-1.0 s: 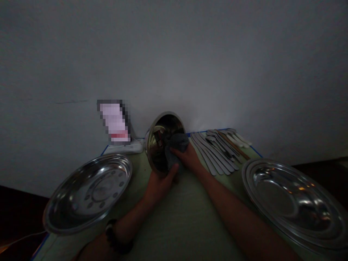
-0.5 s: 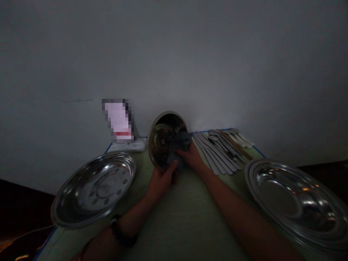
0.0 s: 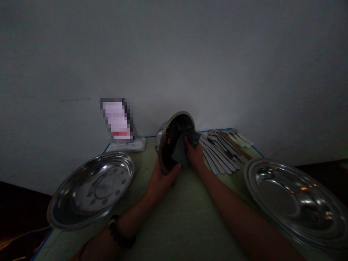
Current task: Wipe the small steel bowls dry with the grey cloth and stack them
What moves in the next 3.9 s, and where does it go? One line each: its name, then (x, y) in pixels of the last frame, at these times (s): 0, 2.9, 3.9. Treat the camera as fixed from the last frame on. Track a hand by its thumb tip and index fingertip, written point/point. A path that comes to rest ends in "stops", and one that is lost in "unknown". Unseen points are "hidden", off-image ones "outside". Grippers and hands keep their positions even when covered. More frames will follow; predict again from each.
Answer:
left hand: (181, 165)/(177, 166) (182, 164)/(170, 149) (184, 167)/(171, 148)
right hand: (185, 137)/(184, 139) (180, 141)/(180, 138) (172, 147)/(179, 137)

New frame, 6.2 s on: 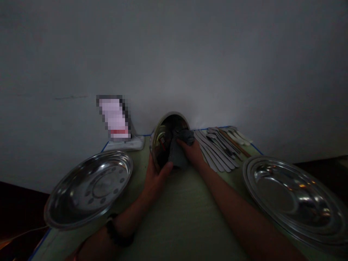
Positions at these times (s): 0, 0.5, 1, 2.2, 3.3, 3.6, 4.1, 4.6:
small steel bowl: (170, 141) (168, 141) (168, 141) (169, 139) (169, 135) (171, 134) (172, 135) (168, 134)

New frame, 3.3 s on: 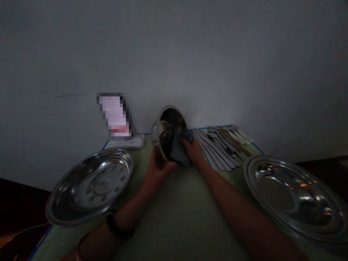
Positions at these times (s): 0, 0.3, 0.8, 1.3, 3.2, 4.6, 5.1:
small steel bowl: (169, 133) (172, 133) (173, 134) (168, 133) (175, 149) (174, 154) (173, 155)
grey cloth: (181, 146) (181, 145) (183, 146) (182, 146) (189, 151) (184, 158) (167, 156)
right hand: (180, 138)/(180, 140) (181, 138)/(180, 139) (181, 138)/(180, 140) (181, 138)/(181, 139) (180, 169)/(181, 159) (184, 176)/(183, 172) (158, 172)/(159, 175)

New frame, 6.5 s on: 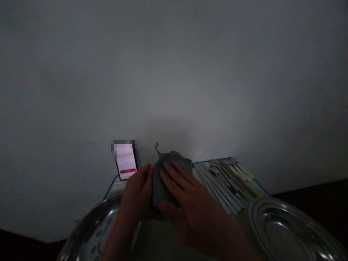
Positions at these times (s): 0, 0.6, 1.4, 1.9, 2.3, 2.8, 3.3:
small steel bowl: (166, 187) (166, 173) (170, 183) (172, 190) (174, 179) (186, 178) (187, 192)
grey cloth: (170, 176) (194, 167) (178, 166) (185, 177) (193, 167) (188, 165) (195, 177)
left hand: (158, 165)/(159, 177) (137, 157)/(144, 164) unknown
right hand: (158, 207)/(158, 173) (199, 159)/(191, 146) (166, 190)/(165, 162) (191, 167)/(177, 155) (197, 160)/(192, 145) (188, 169)/(184, 149) (193, 163)/(187, 157)

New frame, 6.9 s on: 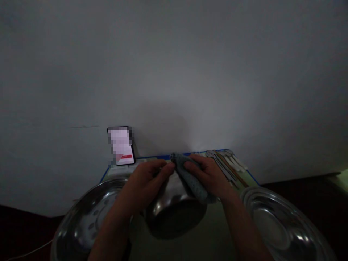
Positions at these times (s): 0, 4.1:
small steel bowl: (175, 202) (165, 170)
grey cloth: (191, 176) (245, 140)
left hand: (174, 166)/(171, 179) (142, 152)/(144, 166)
right hand: (183, 164)/(184, 172) (236, 146)/(237, 132)

